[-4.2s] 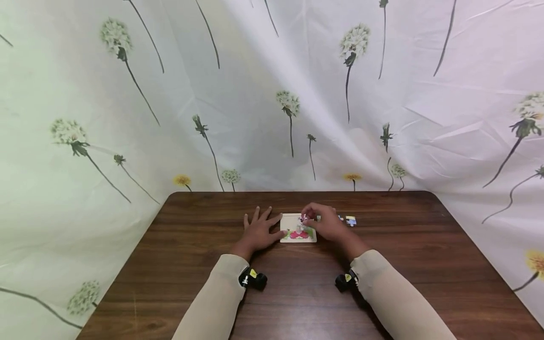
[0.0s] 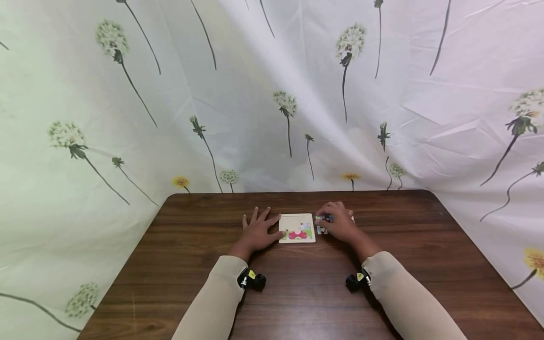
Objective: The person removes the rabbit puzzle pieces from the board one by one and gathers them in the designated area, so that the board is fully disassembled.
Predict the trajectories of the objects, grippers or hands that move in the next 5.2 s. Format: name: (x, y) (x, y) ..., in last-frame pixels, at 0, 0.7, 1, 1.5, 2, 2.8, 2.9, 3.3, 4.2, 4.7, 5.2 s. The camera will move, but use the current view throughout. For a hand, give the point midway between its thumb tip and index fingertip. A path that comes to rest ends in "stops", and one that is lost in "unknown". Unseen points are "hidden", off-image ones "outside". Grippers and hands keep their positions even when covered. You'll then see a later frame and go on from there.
pale blue and white puzzle piece: (306, 227) (306, 227) (306, 227) (304, 226) (304, 226) (304, 225) (305, 225) (304, 221) (327, 222) (342, 223) (348, 225)
right hand: (305, 219) (293, 223) (291, 226) (291, 226) (291, 225) (293, 225) (294, 224) (293, 220) (314, 220) (329, 221) (337, 224)

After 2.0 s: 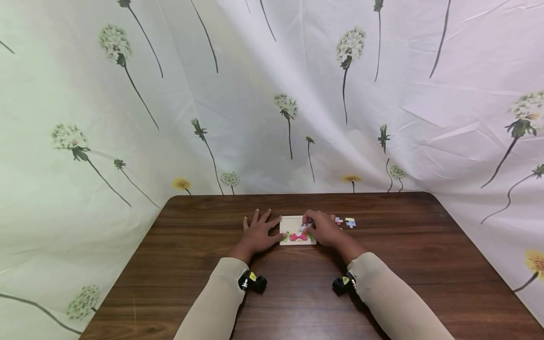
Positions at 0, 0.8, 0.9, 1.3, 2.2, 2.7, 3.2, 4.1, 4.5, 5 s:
pale blue and white puzzle piece: (305, 228) (305, 227) (306, 227) (305, 223) (328, 224) (343, 225) (349, 227) (350, 233) stops
right hand: (292, 227) (293, 227) (294, 226) (294, 222) (314, 222) (329, 223) (337, 226) (339, 229) (338, 229) (334, 224)

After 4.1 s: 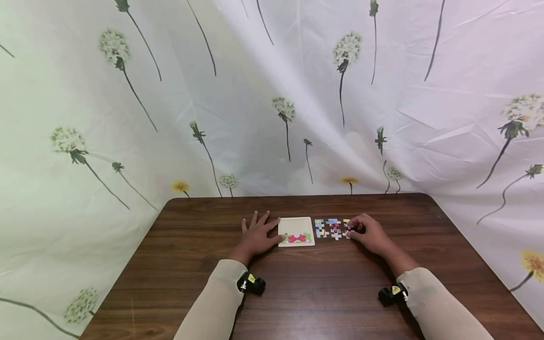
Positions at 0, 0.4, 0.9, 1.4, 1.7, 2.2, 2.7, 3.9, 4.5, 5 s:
right hand: (337, 230) (336, 230) (332, 225) (319, 222) (310, 223) (295, 225) (284, 230) (274, 236) stops

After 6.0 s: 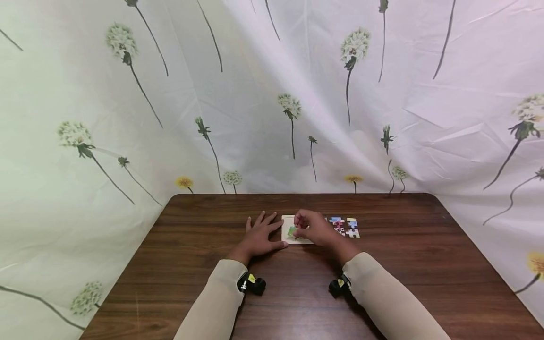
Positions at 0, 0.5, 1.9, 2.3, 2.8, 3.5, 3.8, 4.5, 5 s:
green corner puzzle piece: (292, 231) (298, 231) (327, 241) stops
right hand: (283, 229) (288, 229) (316, 238) (316, 239) (316, 240) (309, 233) (301, 231) (286, 234) (284, 236)

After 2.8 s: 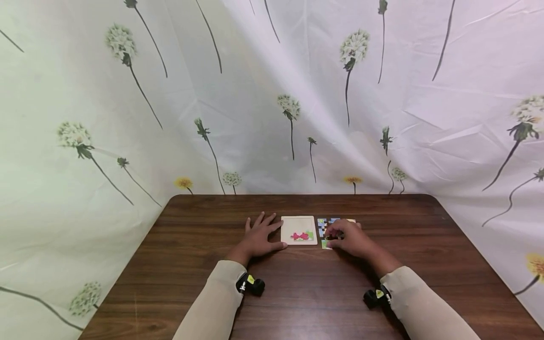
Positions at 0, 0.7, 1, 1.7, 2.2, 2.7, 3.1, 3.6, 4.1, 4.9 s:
pink bow puzzle piece: (298, 237) (298, 237) (298, 237) (298, 237) (297, 237) (297, 237) (297, 236) (297, 233) (313, 229) (341, 237)
right hand: (315, 241) (309, 233) (300, 232) (285, 235) (283, 237) (284, 238) (284, 237) (284, 234) (300, 228) (328, 237)

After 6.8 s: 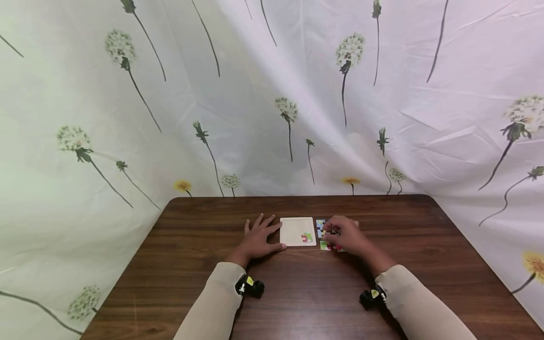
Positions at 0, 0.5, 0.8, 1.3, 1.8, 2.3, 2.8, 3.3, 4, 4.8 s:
green and pink corner puzzle piece: (308, 237) (308, 237) (307, 235) (308, 235) (309, 234) (315, 229) (336, 228) (350, 231) (357, 239) hidden
right hand: (311, 235) (293, 234) (289, 237) (290, 237) (291, 239) (296, 231) (319, 228) (333, 234) (340, 240) unknown

